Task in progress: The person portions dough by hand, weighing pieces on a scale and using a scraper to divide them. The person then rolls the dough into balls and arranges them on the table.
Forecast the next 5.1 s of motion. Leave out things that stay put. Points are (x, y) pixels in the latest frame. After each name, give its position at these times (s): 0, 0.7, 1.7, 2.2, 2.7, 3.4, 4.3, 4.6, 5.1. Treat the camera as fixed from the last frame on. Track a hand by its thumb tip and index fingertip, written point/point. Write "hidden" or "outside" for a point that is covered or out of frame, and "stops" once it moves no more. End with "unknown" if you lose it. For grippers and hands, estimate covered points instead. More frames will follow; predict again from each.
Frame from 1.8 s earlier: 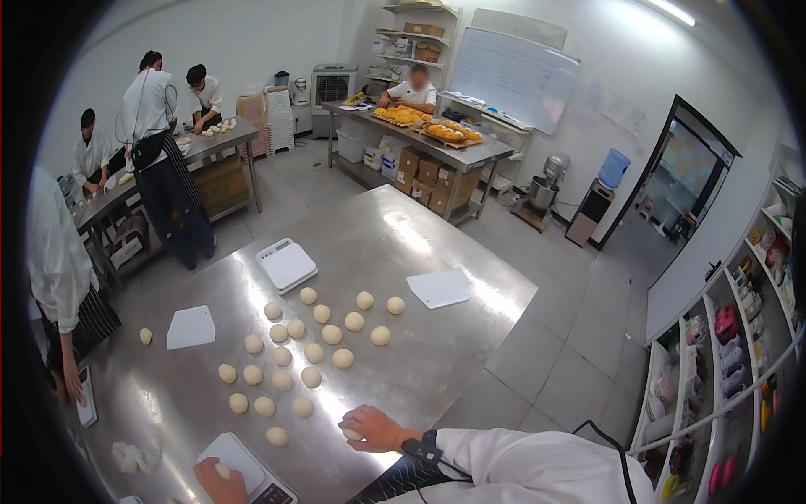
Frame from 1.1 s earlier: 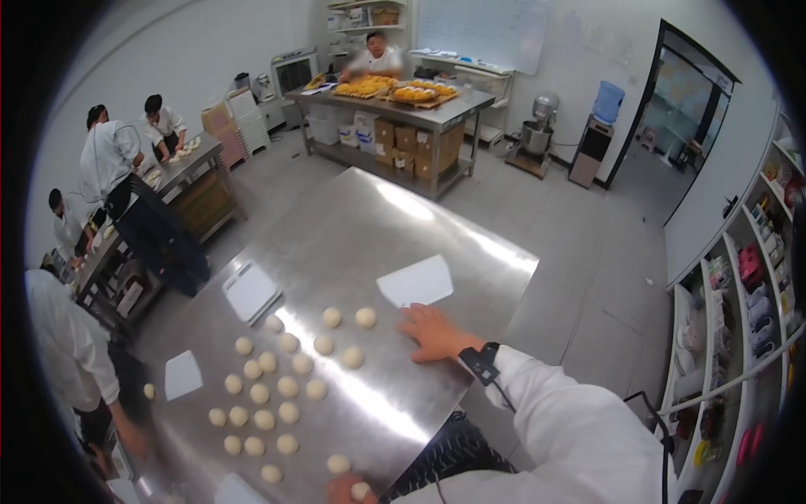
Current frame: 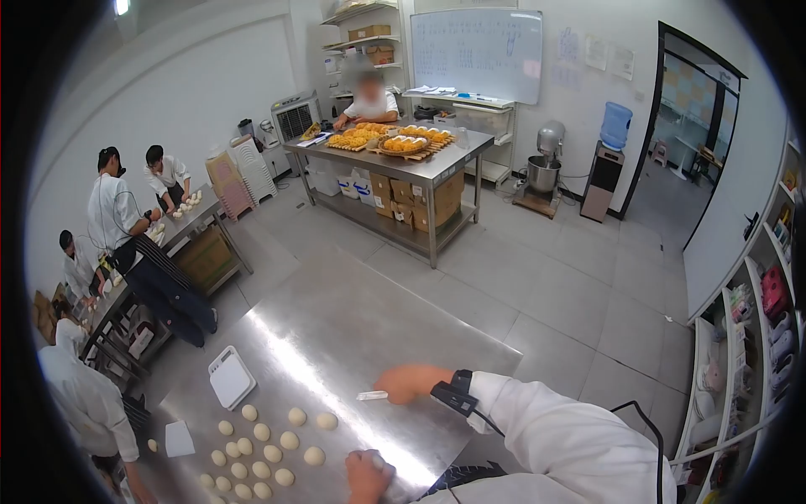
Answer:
white plastic dough scraper: (373, 396) (375, 394) (361, 386) (410, 379) (443, 407) stops
dough ball: (377, 462) (375, 460) (374, 460) (373, 461) (372, 461) (373, 463) (388, 442) (401, 441) (402, 442)
left hand: (387, 466)/(372, 452) (385, 464)/(373, 451) (387, 466)/(369, 450) (386, 465)/(367, 451) (385, 467)/(369, 455) (385, 465)/(365, 453) (400, 444)/(379, 432) (411, 448)/(389, 431) (413, 446)/(396, 434)
right hand: (394, 401)/(385, 398) (397, 395)/(390, 394) (373, 408)/(355, 389) (431, 397)/(427, 381) (467, 418)/(457, 407) (469, 424)/(461, 411) stops

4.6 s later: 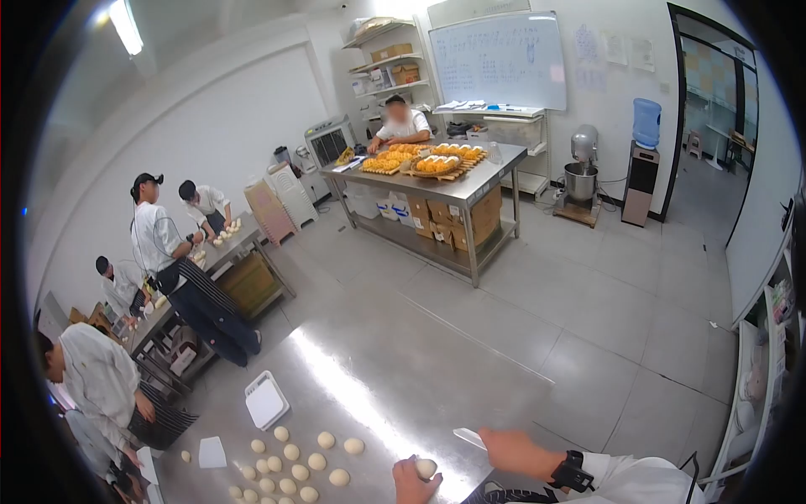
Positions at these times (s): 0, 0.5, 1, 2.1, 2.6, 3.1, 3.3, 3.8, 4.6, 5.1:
white plastic dough scraper: (471, 440) (470, 440) (468, 441) (420, 460) (405, 449) (390, 430) (437, 423) (466, 430) (469, 423) (469, 423)
dough ball: (426, 467) (427, 468) (431, 467) (437, 470) (435, 467) (429, 467) (435, 468) (412, 486) outside outside
small dough piece: hidden hidden hidden hidden hidden hidden (430, 454) (430, 454) (439, 441) outside
left hand: (435, 475)/(414, 457) (437, 473)/(421, 460) (443, 476)/(415, 456) (431, 467)/(425, 464) (430, 466)/(423, 461) (439, 471)/(419, 459) (443, 472)/(429, 459) (417, 483)/(412, 479) outside outside
right hand: (495, 452)/(488, 442) (493, 451)/(487, 440) (489, 446)/(482, 434) (435, 471)/(434, 458) (419, 463)/(422, 452) (407, 445)/(403, 427) (446, 425)/(447, 406) (473, 423)/(478, 404) (441, 443)/(436, 440) outside

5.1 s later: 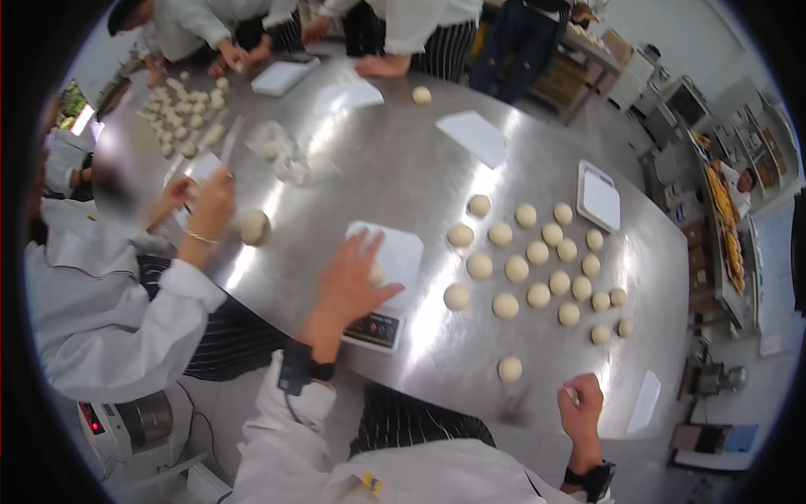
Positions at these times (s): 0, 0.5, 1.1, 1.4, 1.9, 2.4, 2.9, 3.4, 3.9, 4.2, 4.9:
white plastic dough scraper: (645, 402) (645, 402) (645, 402) (645, 402) (644, 395) (633, 397) (628, 399) (583, 385) (568, 389) (563, 384) (602, 380)
dough ball: (374, 273) (369, 274) (370, 276) (372, 267) (554, 405) (546, 389) (550, 391) (540, 391) (509, 375) (485, 362) (411, 318)
small dough piece: (574, 396) (474, 410) (453, 376) hidden hidden hidden (436, 366) stops
left hand: (394, 277)/(379, 236) (320, 281)/(317, 272) (372, 289)/(375, 264) (387, 273)/(382, 253) (554, 411)/(563, 404) (549, 405)/(558, 387) (553, 400)/(556, 383) (549, 393)/(551, 383) (547, 407)/(547, 390) (550, 401)/(544, 387) (420, 325)/(413, 307)
right hand: (565, 392)/(568, 387) (469, 414)/(468, 404) (446, 387)/(451, 374) (433, 381)/(438, 360) (632, 402)/(651, 404) (632, 403)/(650, 403) (636, 407)/(643, 398) (586, 421)/(594, 400) (563, 425)/(577, 406) (555, 420)/(569, 403) (613, 396)/(621, 383)

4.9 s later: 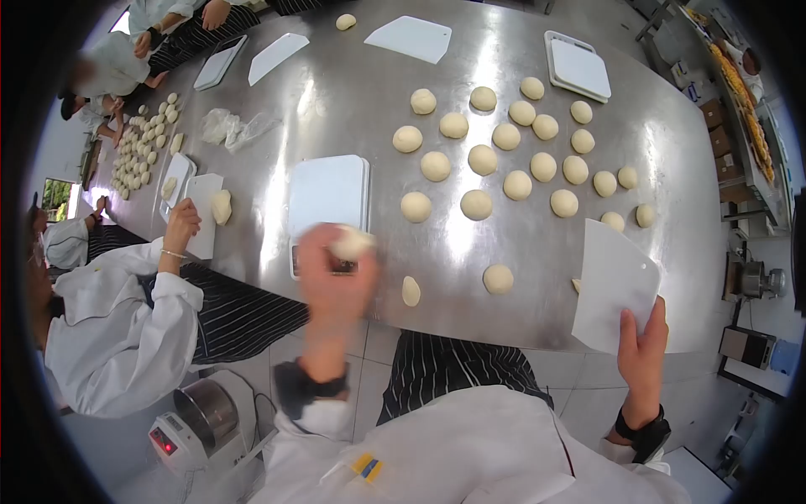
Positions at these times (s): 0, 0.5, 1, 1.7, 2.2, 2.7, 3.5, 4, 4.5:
white plastic dough scraper: (615, 287) (441, 291) (415, 282) (368, 241) (383, 247) (437, 272) (526, 326) (534, 332) hidden
dough ball: (351, 244) (311, 206) (311, 206) (311, 206) (311, 206) (311, 206) (311, 206) (311, 206) hidden
small dough piece: (411, 291) (405, 289) (422, 278) (368, 236) (330, 205) (330, 205) (330, 205) (330, 205) hidden
left hand: (361, 250)/(340, 232) (411, 310)/(406, 283) (414, 295)/(415, 267) (411, 295)/(411, 285) (322, 222)/(313, 190) (378, 282)/(382, 266) (412, 290)/(420, 280) (407, 297)/(409, 285) unknown
right hand: (629, 310)/(638, 291) (509, 327)/(522, 305) (481, 318)/(494, 299) (419, 297)/(420, 277) (433, 295)/(437, 279) (457, 316)/(467, 289) (521, 343)/(537, 323) (527, 342)/(543, 320) unknown

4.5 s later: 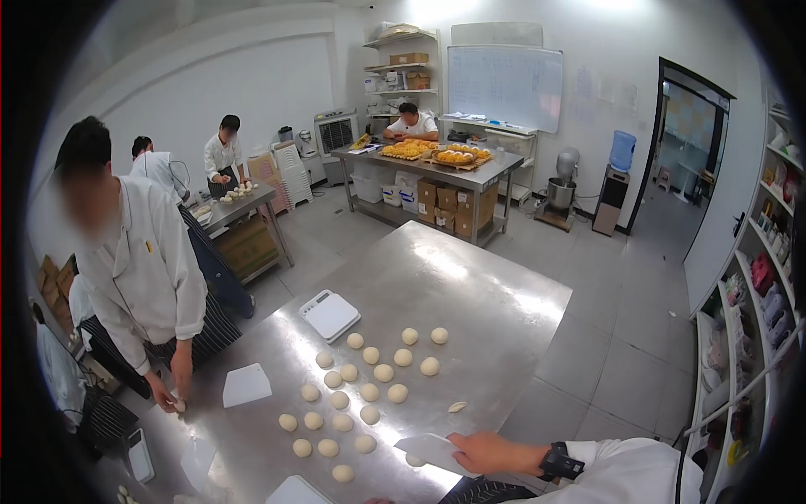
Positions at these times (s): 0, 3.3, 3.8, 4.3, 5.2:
white plastic dough scraper: hidden (500, 336) hidden hidden (464, 459)

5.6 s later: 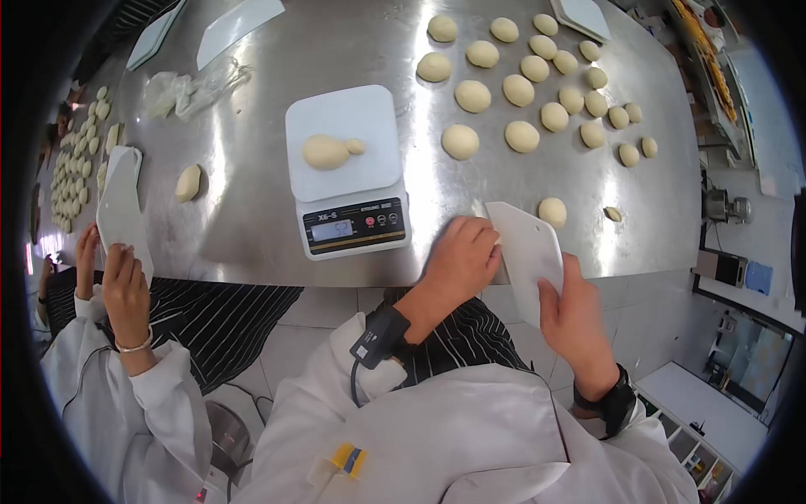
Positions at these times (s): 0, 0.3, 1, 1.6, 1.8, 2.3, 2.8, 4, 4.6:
white plastic dough scraper: (529, 258) (529, 261) (556, 232) (486, 259) (466, 262) (413, 222) (440, 213) (523, 242) (489, 246)
small dough piece: (355, 147) (355, 147) (418, 151) (462, 229) (458, 229) hidden hidden (355, 156) (355, 156)
small dough piece: (496, 241) (500, 238) (512, 231) hidden hidden hidden hidden hidden hidden
left hand: (495, 250)/(496, 237) (496, 255)/(497, 242) (418, 164)/(420, 145) (458, 240)/(460, 223) (456, 243)/(457, 222) (464, 247)/(454, 238) (384, 192)/(380, 178) (294, 193)/(290, 177) (464, 238)/(465, 219)
right hand: (545, 284)/(552, 259) (544, 282)/(551, 258) (598, 254)/(608, 230) (545, 273)/(556, 250) (523, 277)/(533, 255) (479, 281)/(491, 265) (502, 278)/(509, 257) (564, 286)/(578, 263) (539, 283)/(552, 262)

